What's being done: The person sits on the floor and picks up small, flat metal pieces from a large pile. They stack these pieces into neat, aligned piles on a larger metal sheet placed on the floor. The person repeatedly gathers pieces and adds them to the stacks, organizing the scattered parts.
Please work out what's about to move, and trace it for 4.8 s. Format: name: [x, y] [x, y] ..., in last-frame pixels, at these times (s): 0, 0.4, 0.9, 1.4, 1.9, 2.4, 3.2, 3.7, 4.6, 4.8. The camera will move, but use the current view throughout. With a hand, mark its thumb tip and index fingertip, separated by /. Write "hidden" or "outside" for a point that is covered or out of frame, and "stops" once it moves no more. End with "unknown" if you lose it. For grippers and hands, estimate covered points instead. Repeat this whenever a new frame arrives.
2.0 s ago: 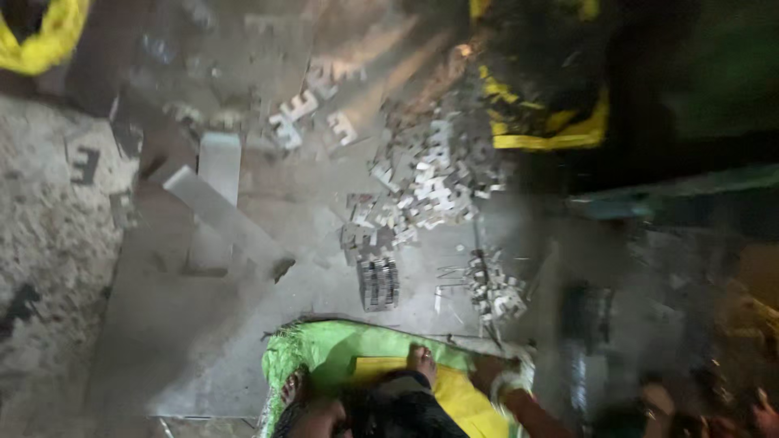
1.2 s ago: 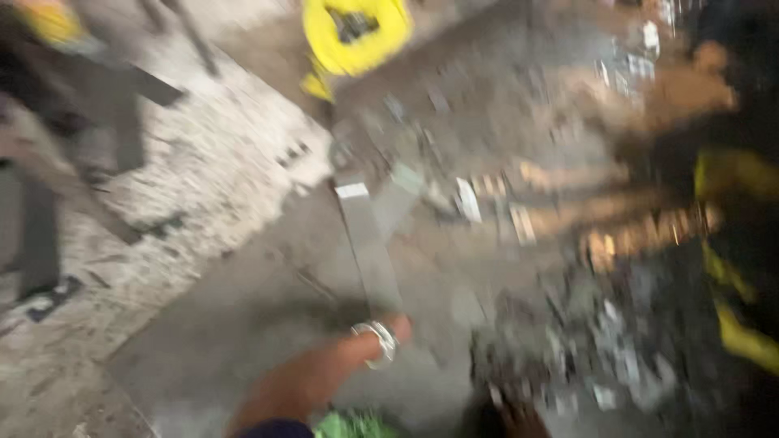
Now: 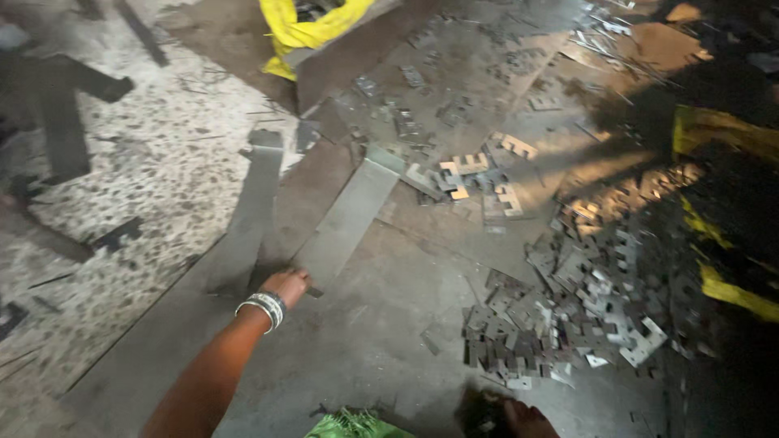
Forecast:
flat metal strip with bent ends: [349, 221] [381, 299] [384, 351] [391, 339] stops
aligned block of E-shaped plates: [484, 414] [425, 373] [418, 273] [424, 262] stops
bunch of E-shaped metal plates: hidden hidden hidden hidden [474, 333] [508, 348] [477, 358] [472, 365] [481, 360] [484, 369]
left hand: [303, 289]/[309, 279] [352, 406]/[353, 397] [347, 434]/[346, 428] [429, 395]/[431, 390] [482, 365]/[493, 353] [494, 324]/[500, 327] [485, 347]/[484, 342] [477, 356]/[469, 343] [483, 344]/[487, 335] [486, 334]/[497, 349]
right hand: [497, 423]/[510, 383] [428, 395]/[443, 357] [414, 296]/[413, 261] [544, 332]/[526, 297] [563, 376]/[565, 360] [551, 351]/[554, 344] [530, 393]/[537, 374] [515, 400]/[530, 380] [561, 364]/[563, 353] [565, 394]/[570, 371]

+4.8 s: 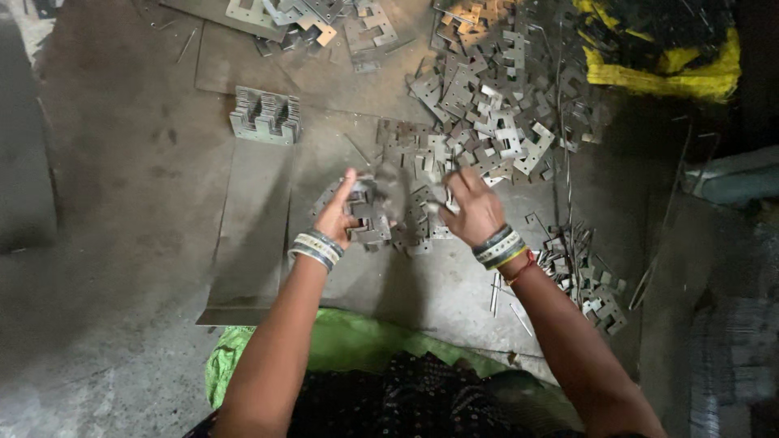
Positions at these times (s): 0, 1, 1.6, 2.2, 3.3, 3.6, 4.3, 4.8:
bunch of E-shaped metal plates: [364, 215] [336, 212] [348, 222] [348, 224] [361, 222] [358, 225] [333, 228] [333, 230]
left hand: [356, 179]/[374, 190] [315, 184]/[340, 182] [342, 200]/[347, 198] [341, 203]/[353, 201] [341, 195]/[371, 201] [339, 198]/[372, 203] [327, 211]/[337, 206] [326, 216]/[344, 212]
right hand: [444, 211]/[447, 188] [410, 224]/[399, 206] [401, 210]/[404, 196] [409, 200]/[398, 182] [431, 222]/[427, 207] [417, 222]/[398, 206] [402, 196]/[397, 183] [405, 185]/[401, 171]

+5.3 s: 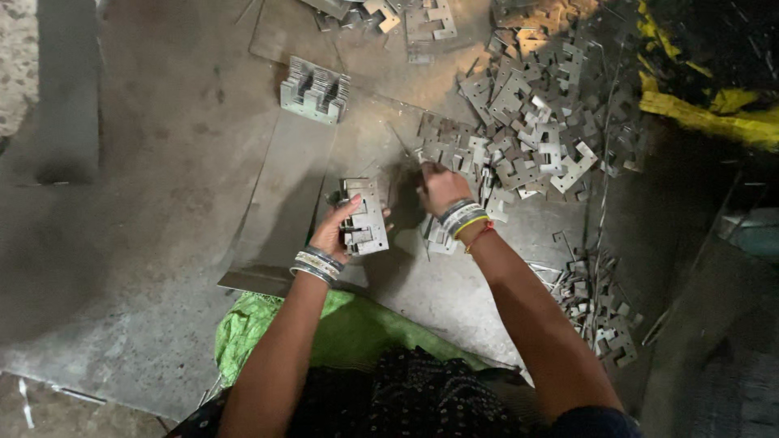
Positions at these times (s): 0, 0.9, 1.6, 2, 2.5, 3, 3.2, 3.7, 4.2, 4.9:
bunch of E-shaped metal plates: [364, 215] [378, 228] [366, 218] [336, 209] [328, 201] [318, 180] [309, 162] [294, 95] stops
long thin metal rod: [605, 195] [605, 195] [605, 195] [605, 195] [605, 195] [605, 195] [605, 195] [605, 195] [614, 192] [622, 189]
left hand: [357, 200]/[371, 196] [377, 203]/[393, 207] [351, 204]/[358, 204] [301, 188]/[320, 188] [313, 191]/[311, 173] [290, 192]/[302, 168] [287, 180]/[288, 104] [285, 107]/[240, 30] [291, 108]/[266, 38] [384, 201]/[384, 165]
right hand: [424, 188]/[425, 171] [455, 229]/[462, 216] [435, 205]/[444, 192] [372, 179]/[351, 162] [341, 191]/[343, 159] [297, 191]/[313, 150] [306, 174]/[314, 141] [287, 113]/[327, 69] [383, 146]/[398, 99] [585, 265]/[592, 264]

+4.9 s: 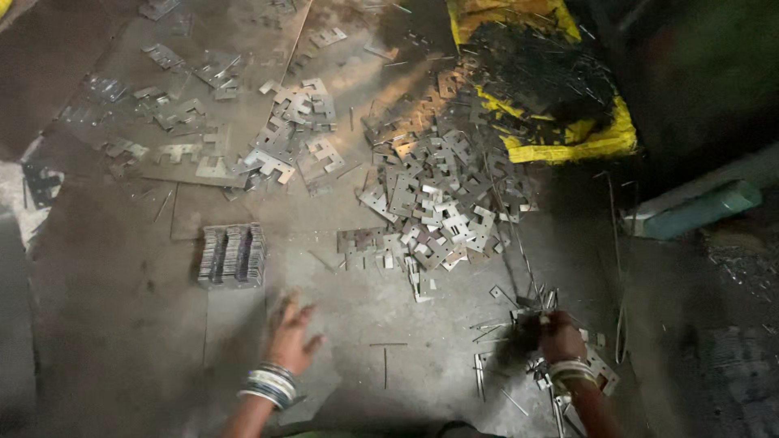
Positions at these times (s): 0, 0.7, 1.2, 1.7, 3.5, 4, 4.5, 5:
long thin metal rod: [523, 249] [500, 145] [461, 295] [549, 285] [403, 234] [380, 235] [438, 324] hidden
left hand: [324, 337]/[313, 303] [432, 329]/[429, 305] [438, 325]/[436, 293] [512, 330]/[543, 307] [334, 314]/[315, 288] [327, 315]/[306, 288] [332, 318]/[279, 277] [344, 311]/[293, 278]
right hand: [544, 320]/[552, 315] [518, 216]/[516, 200] [490, 388]/[491, 352] [567, 399]/[570, 366] [492, 309]/[487, 308] [455, 295]/[443, 281] [564, 417]/[553, 396] unknown

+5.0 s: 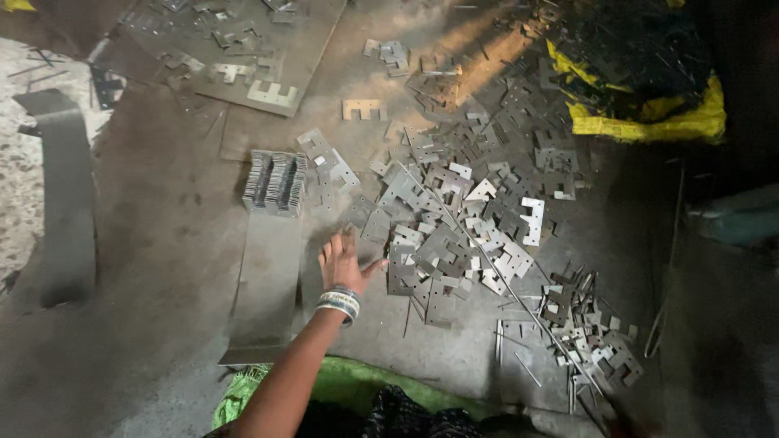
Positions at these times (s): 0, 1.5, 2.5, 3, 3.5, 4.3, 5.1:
long thin metal rod: hidden [551, 163] [600, 245] [590, 238] stops
bunch of E-shaped metal plates: hidden hidden hidden hidden [418, 227] [440, 266] [430, 247]
left hand: [390, 263]/[348, 224] [399, 302]/[380, 249] [309, 171]/[274, 153] [426, 223]/[438, 207] [426, 232]/[420, 218] [438, 258]/[437, 256] [426, 244]/[423, 248]

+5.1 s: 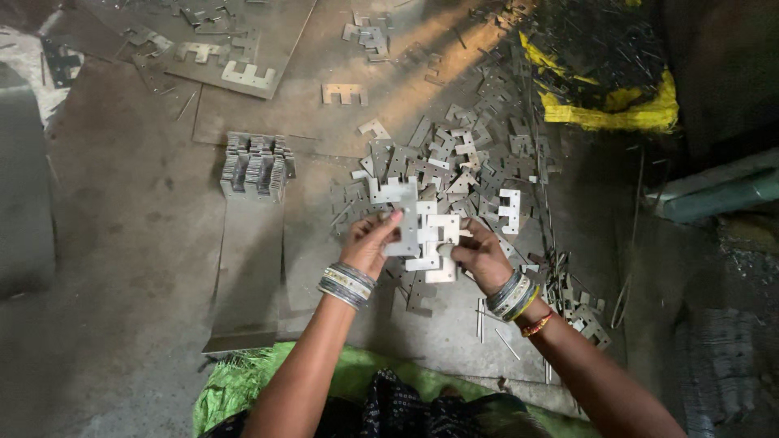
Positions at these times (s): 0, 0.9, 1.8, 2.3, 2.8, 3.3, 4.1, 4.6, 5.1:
bunch of E-shaped metal plates: [399, 219] [357, 254] [308, 253] [297, 254] [301, 262] [338, 267] [343, 273] stops
left hand: [396, 217]/[392, 221] [345, 241]/[352, 237] [300, 237]/[312, 231] [259, 240]/[300, 232] [259, 239]/[308, 235] [308, 242]/[338, 246] [325, 245]/[352, 250] [316, 246]/[357, 257] [324, 246]/[359, 257]
right hand: [445, 250]/[445, 228] [405, 226]/[406, 205] [368, 217]/[372, 205] [345, 227]/[363, 207] [373, 254]/[354, 247] [393, 250]/[387, 232] [423, 236]/[415, 231] [417, 238]/[395, 231] [398, 261]/[400, 231]

